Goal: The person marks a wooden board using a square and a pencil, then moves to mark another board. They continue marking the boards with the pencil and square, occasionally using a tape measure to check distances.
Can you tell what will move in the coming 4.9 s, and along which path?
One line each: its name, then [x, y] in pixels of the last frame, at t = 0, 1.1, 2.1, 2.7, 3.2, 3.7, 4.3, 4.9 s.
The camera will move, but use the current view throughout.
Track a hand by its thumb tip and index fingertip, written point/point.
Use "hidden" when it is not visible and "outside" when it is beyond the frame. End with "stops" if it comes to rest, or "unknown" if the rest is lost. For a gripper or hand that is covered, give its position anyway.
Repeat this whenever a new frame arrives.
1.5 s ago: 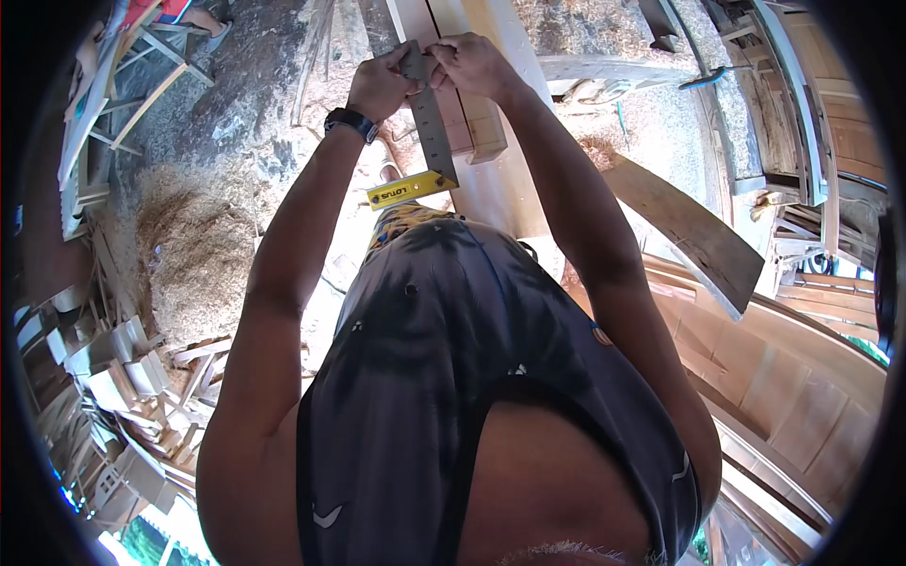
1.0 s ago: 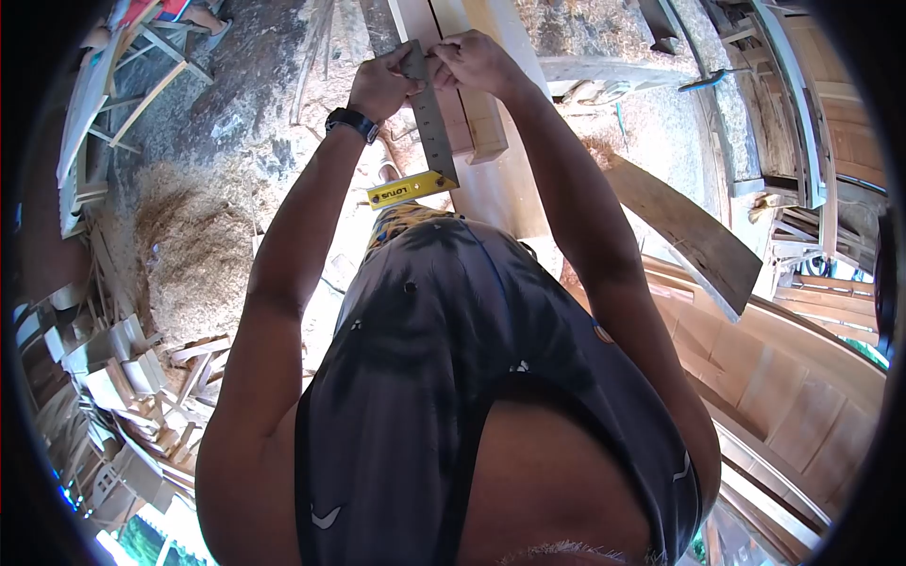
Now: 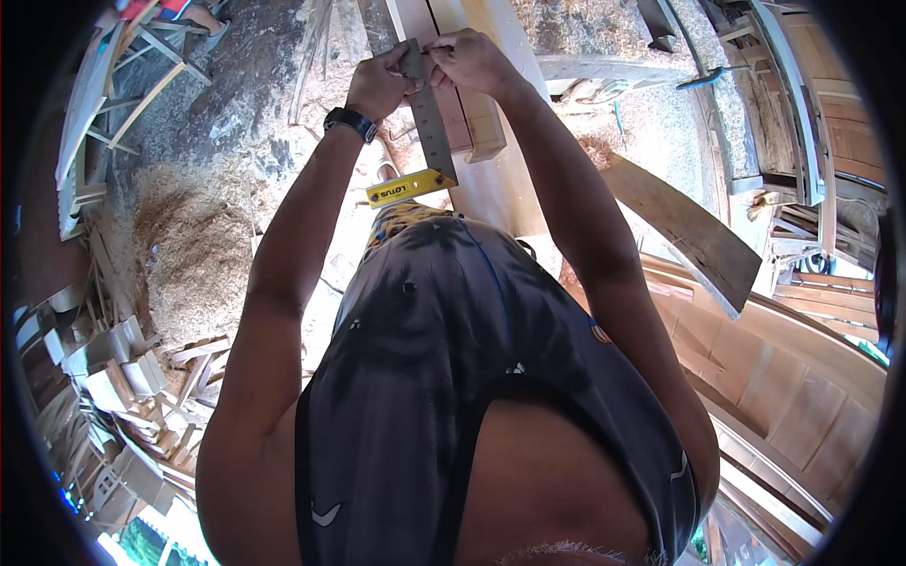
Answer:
short dark pencil: [436, 50] [441, 98] [428, 150] stops
left hand: [418, 83]/[408, 48] [419, 81]/[407, 46] [424, 82]/[410, 46] [434, 81]/[415, 46] stops
right hand: [432, 52]/[431, 67] [443, 109]/[445, 110] [438, 192]/[423, 165] [448, 187]/[431, 168] stops

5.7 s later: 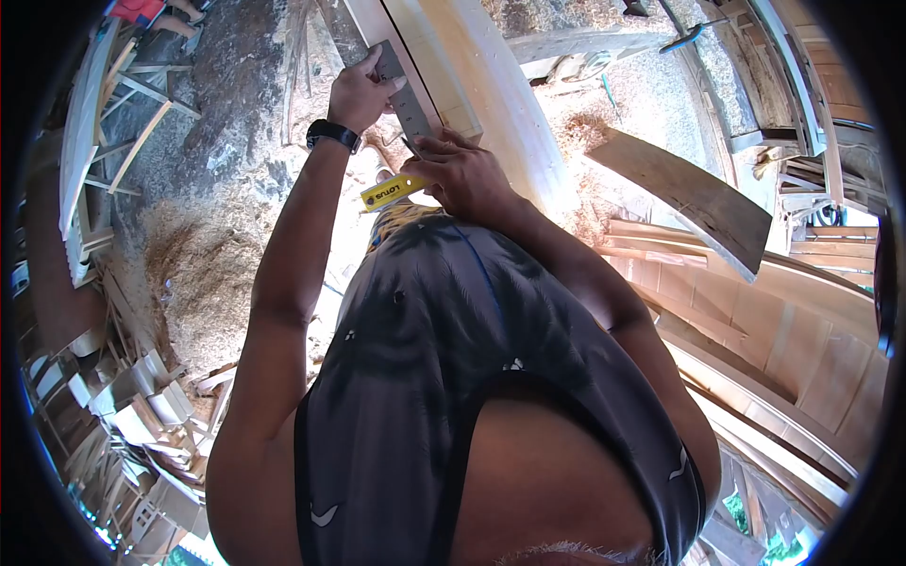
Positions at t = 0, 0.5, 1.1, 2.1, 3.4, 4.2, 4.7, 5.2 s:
short dark pencil: [409, 146] [410, 146] [433, 60] [406, 46] [409, 46] [415, 55] [435, 120] [405, 48]
right hand: [428, 186]/[411, 169] [430, 187]/[413, 169] [437, 58]/[430, 63] [409, 44]/[406, 61] [408, 48]/[404, 60] [413, 68]/[415, 71] [436, 125]/[433, 126] [403, 52]/[402, 53]

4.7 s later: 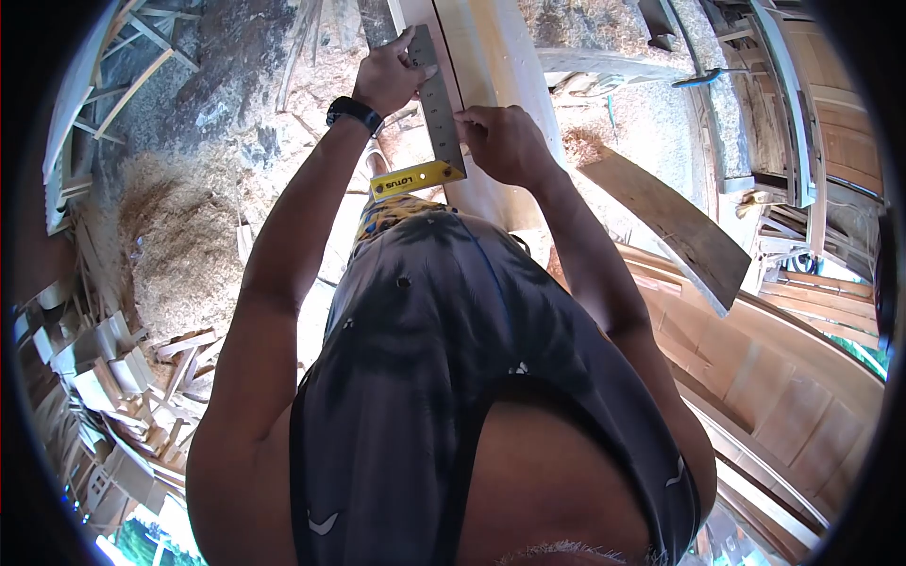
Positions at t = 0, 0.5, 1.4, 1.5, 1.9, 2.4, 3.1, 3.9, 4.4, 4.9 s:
try square with steel blade and yellow handle: [439, 116] [439, 114] [440, 113] [433, 113] [328, 163] [344, 190] [341, 119] [349, 114] stops
short dark pencil: [464, 117] [444, 37] [471, 128] [497, 112] [534, 198] [520, 174] [550, 176] stops
left hand: [432, 70]/[412, 31] [433, 71]/[414, 33] [435, 70]/[409, 28] [421, 73]/[389, 35] [311, 123]/[318, 126] [348, 155]/[351, 175] [391, 114]/[386, 92] [412, 113]/[392, 97] [415, 109]/[404, 90] [414, 109]/[407, 88]
right hand: [465, 123]/[460, 123] [442, 41]/[439, 42] [473, 137]/[464, 133] [504, 138]/[490, 124] [531, 209]/[524, 199] [510, 191]/[506, 178] [517, 193]/[535, 174] stops

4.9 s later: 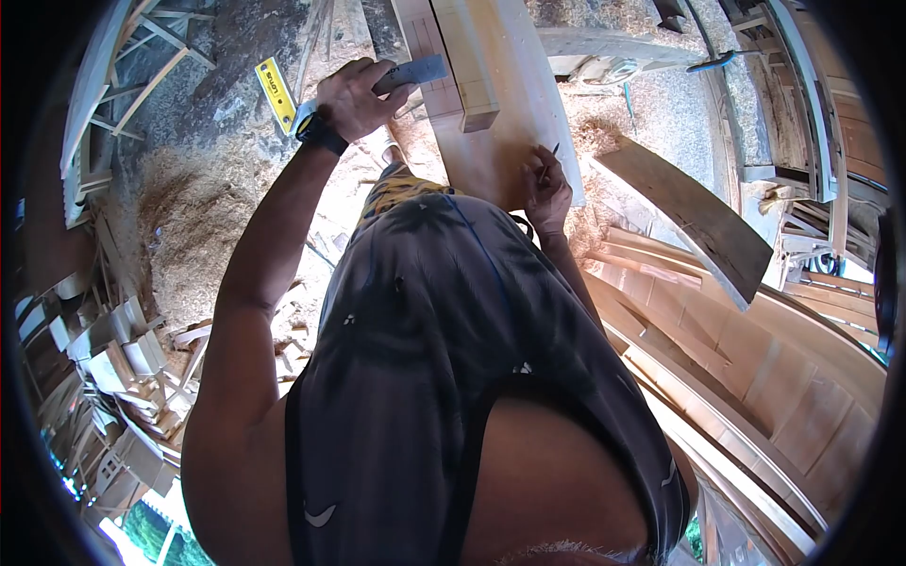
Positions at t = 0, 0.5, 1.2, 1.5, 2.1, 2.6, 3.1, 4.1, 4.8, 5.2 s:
try square with steel blade and yellow handle: [347, 92] [347, 92] [346, 92] [346, 92] [345, 92] [340, 81] [336, 38] [223, 129] [206, 75] [210, 10]
short dark pencil: [553, 151] [554, 150] [553, 151] [553, 151] [553, 152] [554, 151] [555, 153] outside outside hidden
left hand: [406, 85]/[398, 65] [405, 87]/[394, 64] [408, 86]/[394, 68] [406, 86]/[393, 71] [404, 85]/[394, 69] [397, 71]/[382, 61] [390, 35]/[374, 22] [251, 105]/[241, 124] [228, 50]/[219, 68] outside/[219, 8]
right hand: [524, 168]/[537, 149] [523, 168]/[536, 149] [523, 167]/[537, 149] [523, 167]/[536, 150] [524, 167]/[537, 149] [526, 166]/[539, 149] [525, 164]/[539, 149] outside outside unknown

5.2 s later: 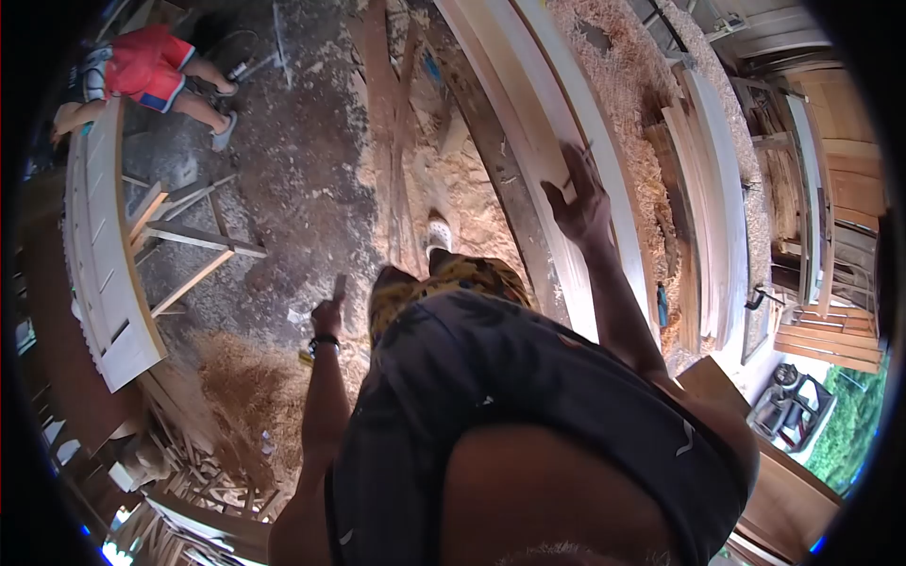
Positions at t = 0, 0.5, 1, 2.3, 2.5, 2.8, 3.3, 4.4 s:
try square with steel blade and yellow handle: [330, 320] [315, 148] outside outside outside outside outside outside
short dark pencil: [582, 158] [547, 39] [456, 29] [559, 201] [562, 250] [580, 302] [587, 367] [592, 141]
left hand: [344, 293]/[337, 310] [337, 132]/[324, 146] outside outside outside outside outside outside
right hand: [548, 182]/[570, 145] [523, 55]/[531, 37] [453, 30]/[451, 39] [558, 205]/[552, 207] [561, 252]/[555, 253] [578, 306]/[571, 304] [589, 366]/[583, 366] [598, 143]/[592, 144]

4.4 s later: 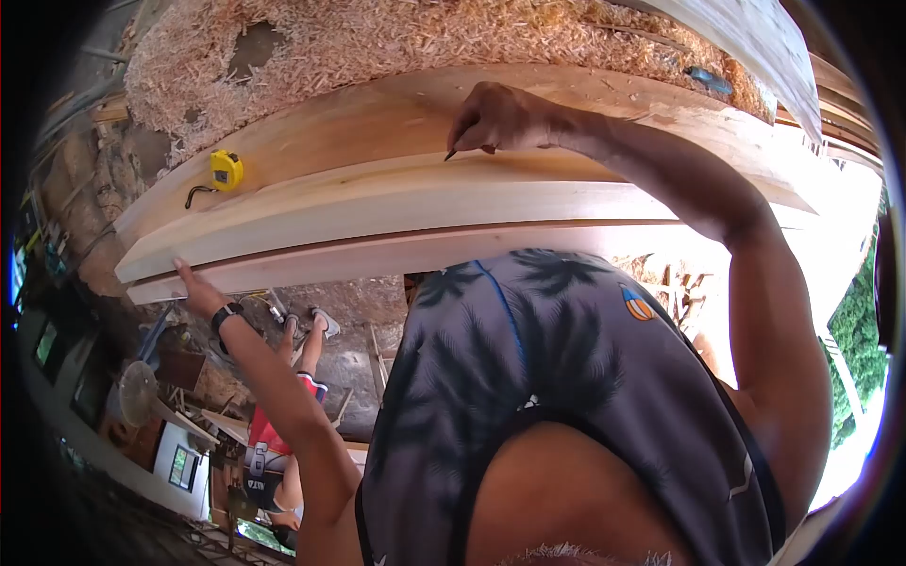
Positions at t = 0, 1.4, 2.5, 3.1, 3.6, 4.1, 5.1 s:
try square with steel blade and yellow handle: [215, 296] [228, 291] [189, 338] [161, 325] [154, 321] stops
short dark pencil: [452, 153] hidden [255, 227] [111, 332] [113, 304] [120, 299] [130, 302]
left hand: [177, 254]/[175, 274] [195, 253]/[189, 255] [171, 322]/[175, 318] [150, 313]/[147, 309] [148, 310]/[141, 310] [149, 307]/[140, 309] [156, 312]/[146, 309]
right hand: [458, 148]/[457, 148] [771, 164]/[777, 171] [246, 228]/[228, 194] [111, 327]/[113, 324] [107, 306]/[115, 299] [118, 296]/[121, 296] [143, 303]/[132, 308]

